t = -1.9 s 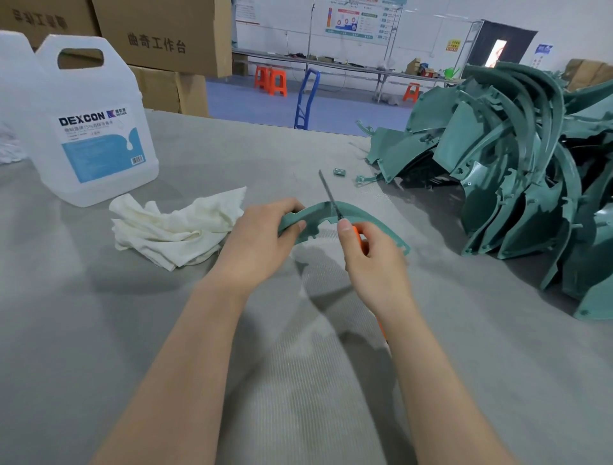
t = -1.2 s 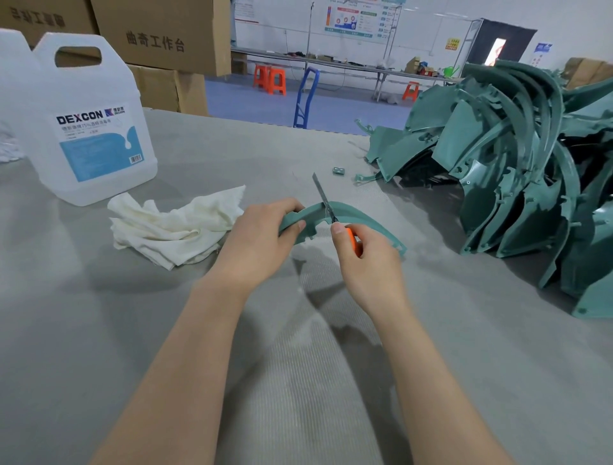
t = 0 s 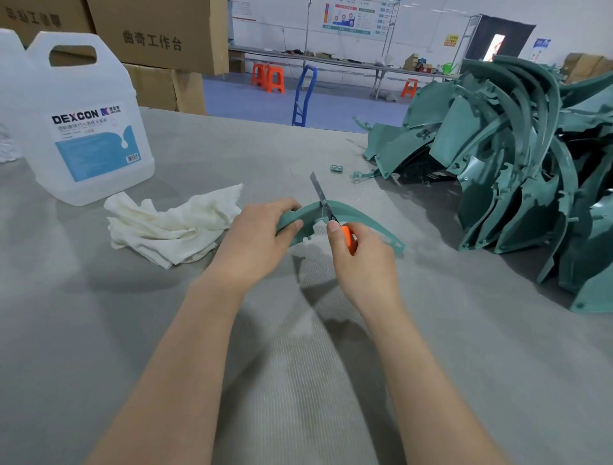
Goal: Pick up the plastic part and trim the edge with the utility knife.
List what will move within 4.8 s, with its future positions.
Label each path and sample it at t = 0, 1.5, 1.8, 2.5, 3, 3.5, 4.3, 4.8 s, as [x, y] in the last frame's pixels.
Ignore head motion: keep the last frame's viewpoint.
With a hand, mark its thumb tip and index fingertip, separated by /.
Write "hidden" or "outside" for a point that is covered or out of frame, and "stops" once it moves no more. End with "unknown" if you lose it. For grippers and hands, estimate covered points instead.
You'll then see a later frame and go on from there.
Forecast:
curved green plastic part: [318, 211] [328, 237] [343, 226] [338, 202] [338, 211] [336, 211] [336, 212] [347, 213]
orange utility knife: [349, 240] [364, 226] [395, 221] [373, 264] [369, 269] [364, 269] [364, 271] [334, 272]
left hand: [297, 216]/[303, 216] [318, 224]/[330, 226] [328, 226]/[336, 228] [306, 213]/[314, 211] [311, 220]/[321, 218] [313, 220]/[321, 219] [311, 221]/[318, 221] [304, 228]/[317, 224]
right hand: [334, 218]/[334, 245] [328, 209]/[327, 212] [369, 212]/[367, 227] [365, 203]/[356, 235] [361, 215]/[346, 245] [355, 213]/[348, 248] [350, 215]/[348, 250] [319, 212]/[317, 252]

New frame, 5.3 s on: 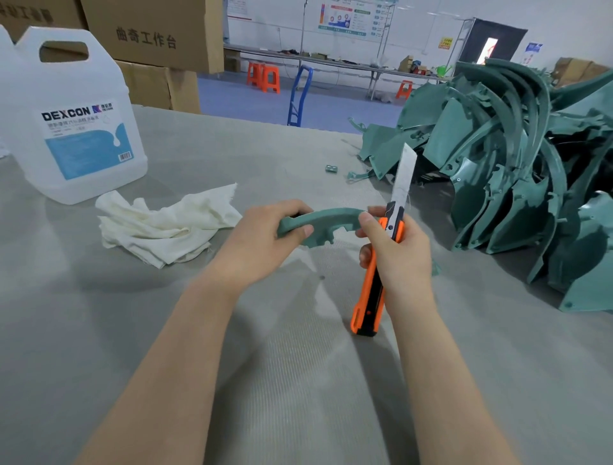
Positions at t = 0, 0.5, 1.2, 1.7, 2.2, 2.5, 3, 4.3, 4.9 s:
curved green plastic part: [335, 220] [337, 232] [317, 203] [306, 209] [309, 211] [308, 211] [312, 204] [312, 209] [318, 207]
orange utility knife: [386, 240] [385, 238] [364, 247] [347, 258] [351, 253] [349, 256] [352, 252] [351, 251] [356, 248]
left hand: [311, 225]/[319, 227] [323, 233]/[331, 235] [290, 212]/[295, 217] [288, 214]/[295, 213] [289, 217]/[295, 215] [289, 217]/[297, 216] [291, 213]/[299, 210] [293, 216]/[302, 213] [292, 216]/[301, 216]
right hand: [362, 214]/[365, 215] [362, 215]/[364, 222] [339, 213]/[338, 185] [326, 224]/[312, 207] [329, 224]/[320, 207] [328, 224]/[317, 208] [330, 220]/[321, 203] [330, 221]/[323, 204] [344, 215]/[333, 198]

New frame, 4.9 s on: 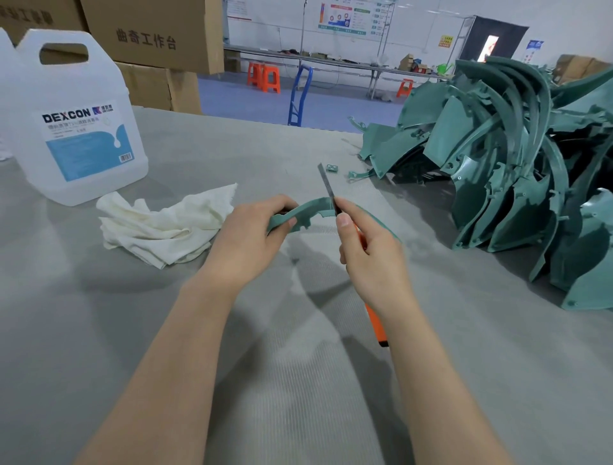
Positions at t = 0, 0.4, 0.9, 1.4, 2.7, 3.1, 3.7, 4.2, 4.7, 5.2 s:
curved green plastic part: [318, 206] [309, 208] [317, 206] [313, 208] [328, 204] [322, 226] [327, 198] [339, 195] [331, 197] [329, 199]
orange utility knife: [356, 247] [347, 249] [357, 250] [351, 251] [358, 241] [360, 232] [355, 244] [351, 257] [340, 260] [332, 259]
left hand: [292, 215]/[301, 215] [290, 215]/[299, 214] [291, 215]/[300, 216] [292, 216]/[300, 214] [300, 215]/[310, 214] [318, 223]/[331, 213] [304, 210]/[314, 207] [301, 212]/[311, 208] [299, 213]/[307, 206] [295, 215]/[303, 211]
right hand: [344, 214]/[333, 197] [327, 222]/[316, 203] [338, 220]/[330, 202] [330, 222]/[323, 203] [346, 200]/[343, 198] [329, 208]/[338, 214] [354, 202]/[333, 218] [346, 217]/[336, 241] [331, 220]/[323, 248] [324, 217]/[314, 249]

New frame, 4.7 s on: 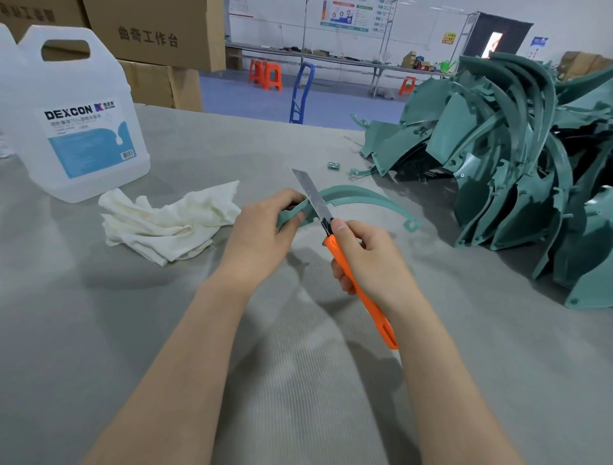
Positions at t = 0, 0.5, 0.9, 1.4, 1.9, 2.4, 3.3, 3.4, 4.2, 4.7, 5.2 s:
curved green plastic part: [333, 194] [332, 196] [332, 194] [328, 194] [328, 192] [336, 204] [328, 207] [322, 219] [339, 193] [344, 175] [340, 191]
orange utility knife: [342, 257] [334, 256] [344, 257] [334, 260] [322, 262] [353, 239] [343, 234] [343, 228] [411, 243] [364, 246] [371, 257]
left hand: [301, 210]/[310, 203] [297, 212]/[305, 208] [300, 209]/[310, 205] [296, 209]/[304, 201] [296, 210]/[304, 205] [306, 232]/[328, 219] [302, 229]/[319, 216] [302, 232]/[319, 219] [307, 217]/[319, 206] [303, 206]/[315, 191] [302, 220]/[319, 203]
right hand: [333, 217]/[325, 245] [326, 213]/[315, 246] [336, 218]/[330, 245] [325, 222]/[322, 252] [309, 225]/[301, 255] [317, 212]/[331, 235] [305, 222]/[326, 223] [305, 228]/[319, 217] [386, 230]/[398, 231] [339, 211]/[337, 231] [356, 214]/[354, 242]

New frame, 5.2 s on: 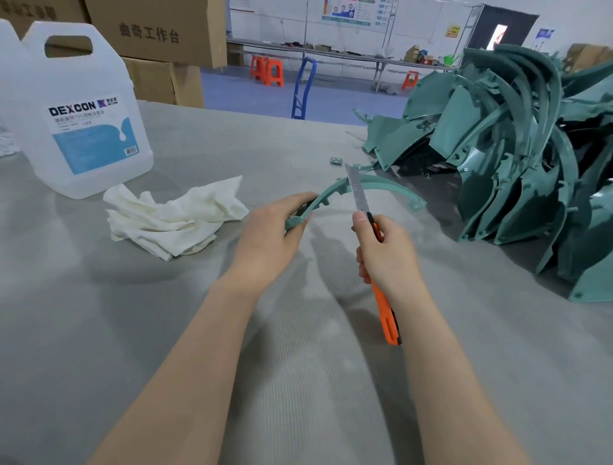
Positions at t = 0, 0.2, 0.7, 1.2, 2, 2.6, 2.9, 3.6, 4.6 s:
curved green plastic part: [343, 185] [340, 187] [344, 193] [343, 192] [342, 199] [364, 167] [353, 162] [336, 175] [330, 183]
orange utility knife: [374, 251] [370, 251] [352, 254] [372, 251] [385, 238] [431, 236] [383, 224] [349, 230] [348, 234]
left hand: [305, 214]/[322, 197] [310, 212]/[324, 197] [310, 217]/[323, 204] [310, 213]/[327, 200] [310, 226]/[328, 196] [322, 204]/[335, 183] [314, 193]/[326, 179] [303, 198]/[318, 185] [296, 201]/[311, 192]
right hand: [359, 208]/[357, 236] [351, 211]/[348, 237] [330, 216]/[331, 242] [352, 210]/[349, 236] [360, 194]/[376, 221] [439, 205]/[432, 216] [375, 200]/[372, 187] [331, 213]/[324, 186] [330, 217]/[316, 193]

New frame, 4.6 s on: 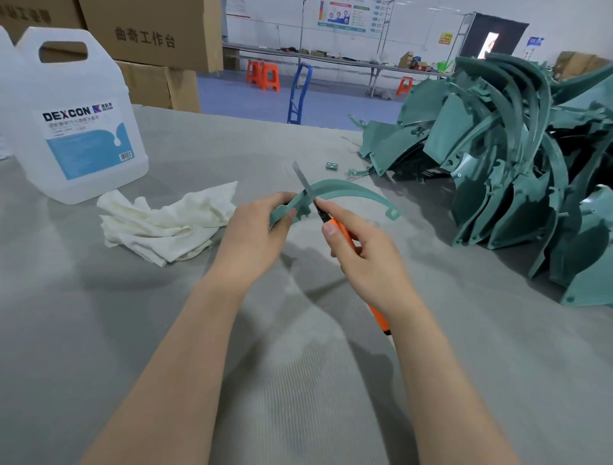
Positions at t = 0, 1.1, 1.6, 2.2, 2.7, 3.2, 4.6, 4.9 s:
curved green plastic part: [326, 189] [355, 219] [367, 131] [383, 161] [281, 208] [295, 209] [289, 202] [289, 201]
orange utility knife: [343, 240] [425, 195] [491, 151] [424, 238] [359, 248] [386, 227] [378, 241] [367, 242]
left hand: [292, 207]/[306, 198] [332, 236]/[324, 238] [304, 115]/[275, 63] [342, 180]/[343, 193] [298, 207]/[296, 206] [303, 212]/[306, 205] [288, 206]/[296, 198] [289, 206]/[296, 199]
right hand: [325, 223]/[312, 199] [381, 178]/[398, 186] [440, 119]/[471, 125] [408, 194]/[412, 202] [358, 196]/[337, 231] [373, 203]/[381, 239] [383, 196]/[359, 225] [368, 199]/[347, 233]

